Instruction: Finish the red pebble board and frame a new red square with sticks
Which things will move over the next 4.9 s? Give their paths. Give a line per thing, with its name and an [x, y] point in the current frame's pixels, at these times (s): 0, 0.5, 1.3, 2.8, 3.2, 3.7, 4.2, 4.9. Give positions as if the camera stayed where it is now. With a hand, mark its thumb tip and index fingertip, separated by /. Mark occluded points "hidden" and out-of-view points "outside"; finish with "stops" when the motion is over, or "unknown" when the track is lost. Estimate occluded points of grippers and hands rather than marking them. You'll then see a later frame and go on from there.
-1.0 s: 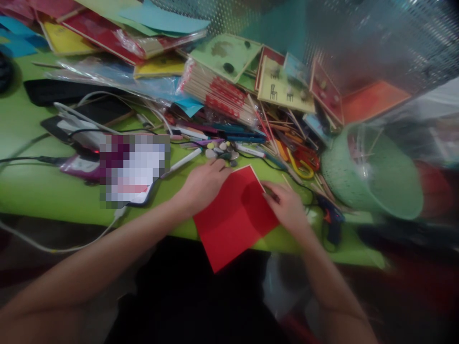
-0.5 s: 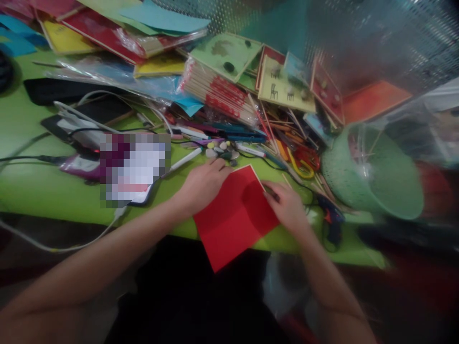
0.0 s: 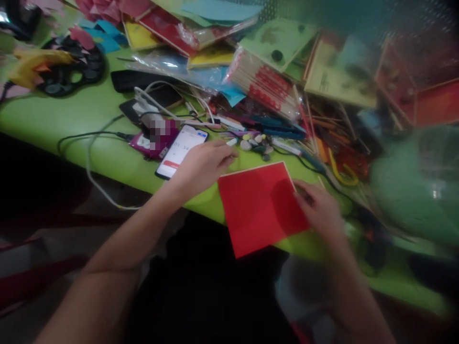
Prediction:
thin wooden stick: [251, 169] [260, 168] [260, 167] [255, 168] stops
thin wooden stick: [294, 187] [295, 187] [294, 186] [312, 209] [359, 214] [329, 182] [300, 130] [296, 124]
left hand: [233, 157]/[239, 158] [238, 170]/[244, 168] [237, 170]/[242, 169] [300, 192]/[303, 192] [342, 215]/[338, 214] [320, 186]/[319, 190] [298, 131]/[295, 139] [293, 127]/[291, 132]
right hand: [297, 192]/[292, 182] [297, 192]/[292, 181] [297, 192]/[291, 181] [329, 228]/[325, 229] [361, 230]/[360, 231] [334, 191]/[332, 191] [346, 128]/[340, 127] [334, 149]/[334, 144]

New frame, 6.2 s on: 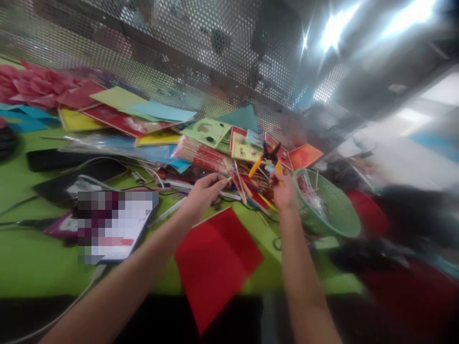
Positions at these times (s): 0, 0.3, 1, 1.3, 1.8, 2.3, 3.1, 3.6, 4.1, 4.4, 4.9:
orange-handled cutting pliers: [268, 161] [259, 160] [255, 180] [247, 188] [244, 188] [243, 188] [240, 187] [241, 187] [239, 187] [249, 184] [256, 188]
right hand: [275, 176]/[275, 174] [264, 183]/[261, 170] [245, 192]/[246, 178] [235, 197]/[237, 183] [234, 198]/[235, 185] [235, 198]/[235, 187] [235, 196]/[235, 189] [234, 197]/[234, 189] [233, 196]/[236, 192] [241, 189]/[242, 184] [249, 189]/[256, 179]

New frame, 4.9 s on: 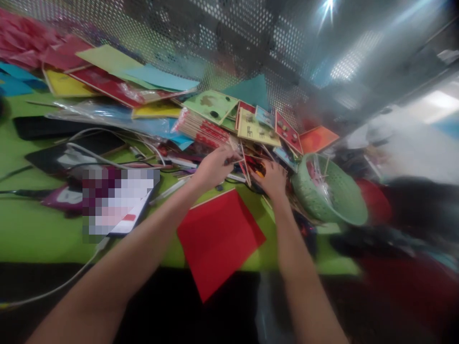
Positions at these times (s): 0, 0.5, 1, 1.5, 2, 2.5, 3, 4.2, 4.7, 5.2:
red paper square: [220, 241] [220, 241] [220, 241] [220, 241] [220, 241] [220, 241] [220, 241] [229, 238] [226, 238] [226, 238]
thin wooden stick: [209, 201] [209, 201] [209, 201] hidden hidden hidden hidden [197, 221] [188, 223] [188, 223]
thin wooden stick: [235, 153] [249, 180] [251, 212] [249, 210] [249, 212] [248, 211] [255, 208] [256, 205] [271, 198] [236, 177]
left hand: [230, 165]/[240, 162] [244, 187]/[258, 174] [230, 181]/[233, 180] [230, 188]/[232, 187] [234, 189]/[236, 189] [233, 190]/[235, 188] [227, 189]/[226, 191] [220, 229]/[230, 222] [222, 234]/[234, 226] [213, 235]/[230, 227]
right hand: [255, 171]/[263, 161] [248, 189]/[248, 190] [267, 230]/[266, 229] [265, 231]/[264, 231] [267, 231]/[265, 231] [265, 234]/[266, 234] [269, 225]/[270, 228] [272, 224]/[272, 225] [285, 214]/[285, 216] [262, 187]/[260, 185]

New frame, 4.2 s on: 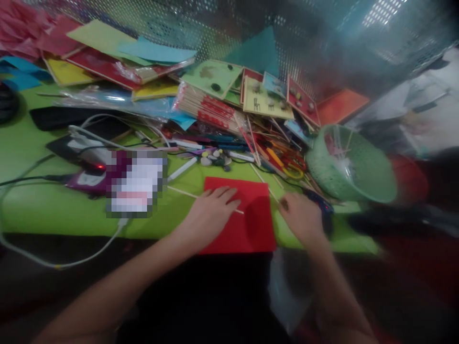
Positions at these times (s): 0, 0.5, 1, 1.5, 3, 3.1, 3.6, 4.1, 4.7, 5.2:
thin wooden stick: [204, 200] [189, 200] stops
thin wooden stick: [265, 183] [282, 175] [243, 155] [237, 157] stops
blue hot glue gun: [322, 206] [322, 206] [322, 206] [322, 206] hidden [280, 181] [243, 178] [232, 179] stops
left hand: [228, 207]/[239, 200] [230, 212]/[242, 205] [222, 213]/[238, 205] [219, 217]/[235, 207] [220, 220]/[232, 209] [223, 223]/[233, 212] [224, 230]/[227, 208] stops
right hand: [283, 202]/[283, 204] [297, 192]/[296, 194] [271, 165]/[270, 163] [333, 217]/[334, 218] unknown

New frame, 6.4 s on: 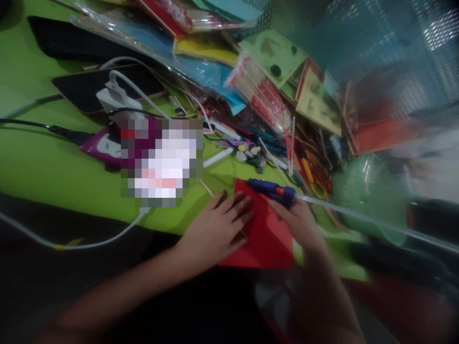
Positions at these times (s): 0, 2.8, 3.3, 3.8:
blue hot glue gun: [275, 192] [282, 198] [283, 198] hidden
right hand: [269, 201]/[271, 210] [277, 205]/[277, 206] [277, 205]/[278, 207] unknown

